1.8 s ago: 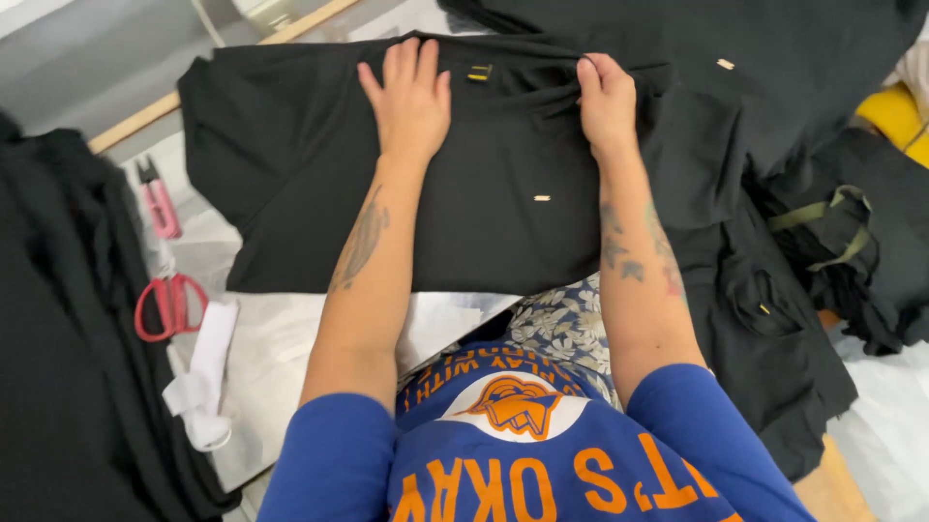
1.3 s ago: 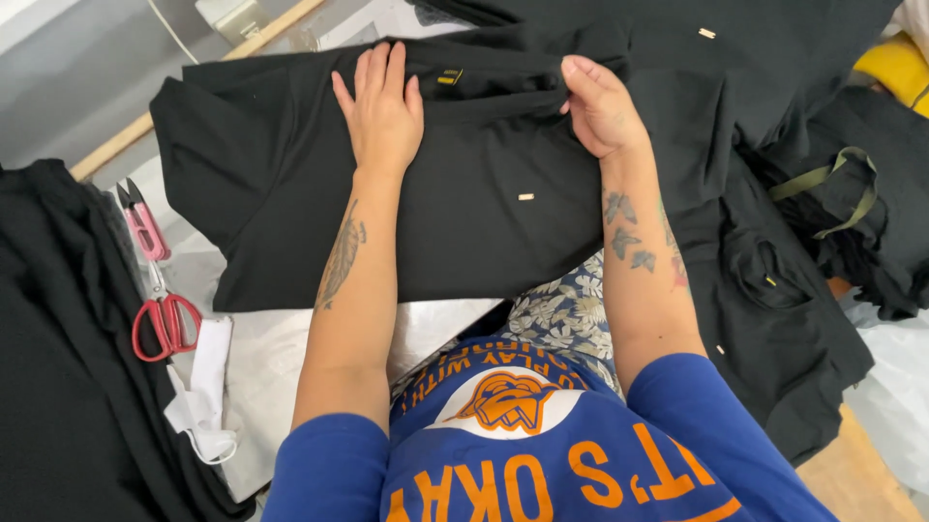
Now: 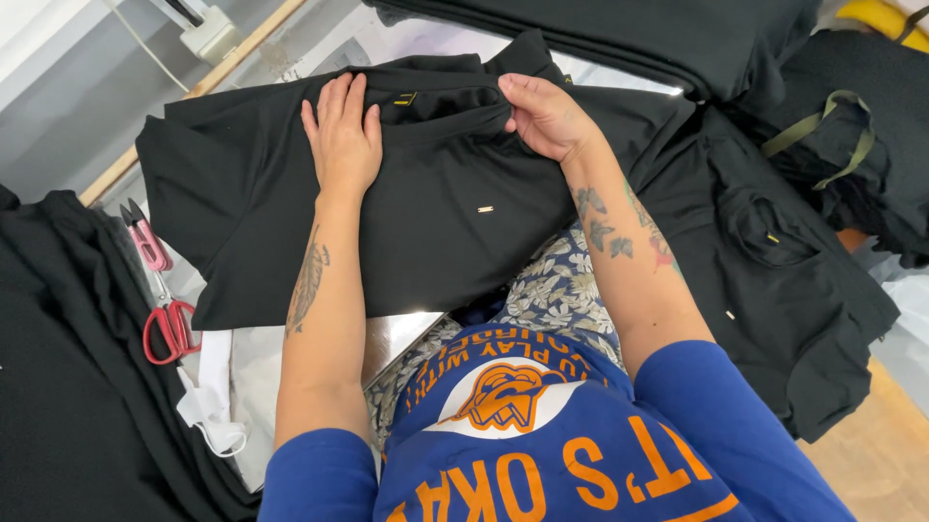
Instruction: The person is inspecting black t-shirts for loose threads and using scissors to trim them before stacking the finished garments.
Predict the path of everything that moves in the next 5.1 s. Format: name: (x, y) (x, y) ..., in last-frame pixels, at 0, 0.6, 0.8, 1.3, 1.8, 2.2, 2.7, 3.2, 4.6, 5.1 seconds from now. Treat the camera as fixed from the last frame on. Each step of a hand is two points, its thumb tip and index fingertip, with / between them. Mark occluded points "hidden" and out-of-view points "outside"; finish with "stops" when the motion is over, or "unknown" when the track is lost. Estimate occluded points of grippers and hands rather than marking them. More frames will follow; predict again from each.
left hand: (371, 108)/(362, 77) (389, 106)/(388, 82) (459, 114)/(465, 110) (464, 112)/(468, 111) (450, 108)/(453, 112) (460, 110)/(462, 118) (216, 250)/(216, 239) (190, 296)/(172, 285) (472, 140)/(476, 132) (463, 135)/(463, 134)
right hand: (499, 81)/(502, 103) (483, 101)/(487, 105) (483, 102)/(485, 105) (480, 106)/(485, 111) (477, 106)/(483, 113) (474, 109)/(485, 111) (476, 93)/(486, 80) (481, 119)/(486, 113) (494, 125)/(497, 87) (494, 125)/(497, 94)

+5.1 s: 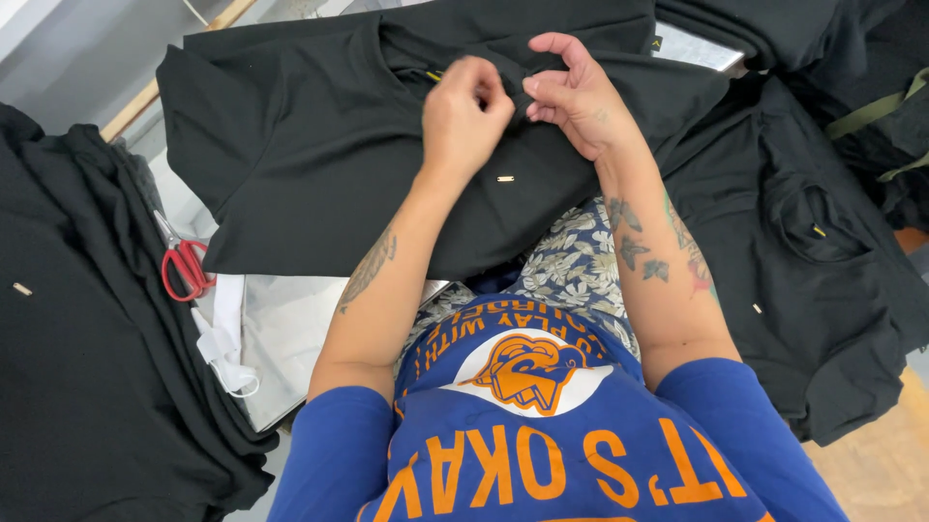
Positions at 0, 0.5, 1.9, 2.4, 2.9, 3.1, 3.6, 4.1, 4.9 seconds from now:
pink thread snips: hidden hidden (454, 93) (476, 103) (491, 108) (490, 106) (491, 108) (492, 110) (488, 103)
left hand: (491, 93)/(491, 93) (513, 85)/(511, 67) (492, 98)/(490, 92) (490, 102)/(488, 94) (497, 114)/(496, 112) (495, 109)/(493, 107) (488, 97)/(495, 102) (492, 110)/(494, 104) (493, 104)/(494, 101)
right hand: (527, 84)/(534, 48) (538, 69)/(538, 44) (506, 101)/(501, 80) (505, 102)/(503, 96) (514, 97)/(514, 110) (512, 96)/(509, 107) (505, 97)/(504, 90) (518, 94)/(504, 89) (510, 86)/(501, 85)

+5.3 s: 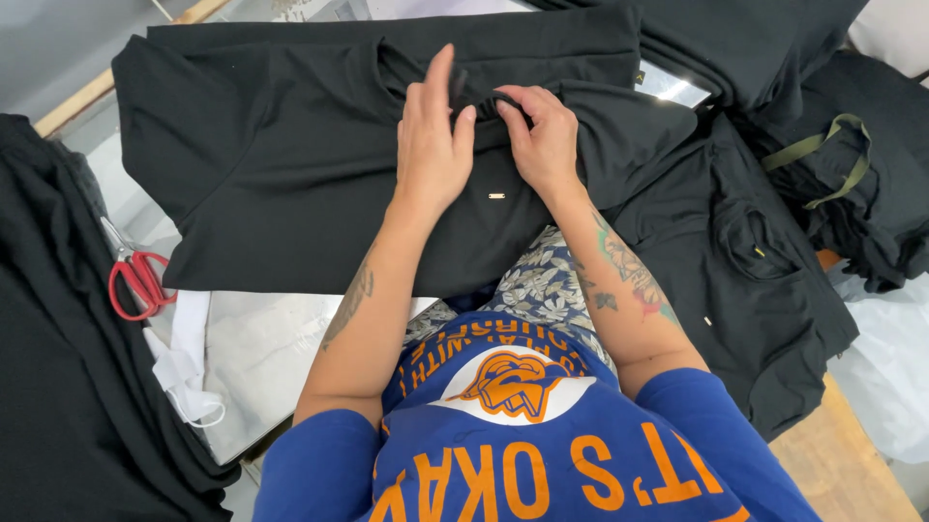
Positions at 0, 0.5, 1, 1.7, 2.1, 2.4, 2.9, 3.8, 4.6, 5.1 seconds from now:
black t-shirt: (418, 168) (416, 167) (413, 165) (404, 164) (401, 164) (401, 170) (388, 173) (397, 158) stops
pink thread snips: (456, 87) (405, 68) (361, 52) (293, 48) (295, 45) (299, 51) (259, 52) hidden hidden hidden
left hand: (468, 110)/(454, 59) (400, 101)/(388, 57) (367, 54)/(355, 46) (318, 45)/(297, 74) (316, 41)/(300, 69) (320, 45)/(315, 33) (294, 32)/(287, 30) (121, 237)/(92, 204) (266, 193)/(251, 177) (313, 212)/(299, 191)
right hand: (504, 100)/(498, 90) (501, 106)/(500, 84) (522, 98)/(515, 68) (519, 93)/(504, 82) (499, 106)/(512, 100) (527, 90)/(529, 65) (511, 91)/(526, 48) (643, 169)/(636, 166) (693, 166)/(677, 197) outside

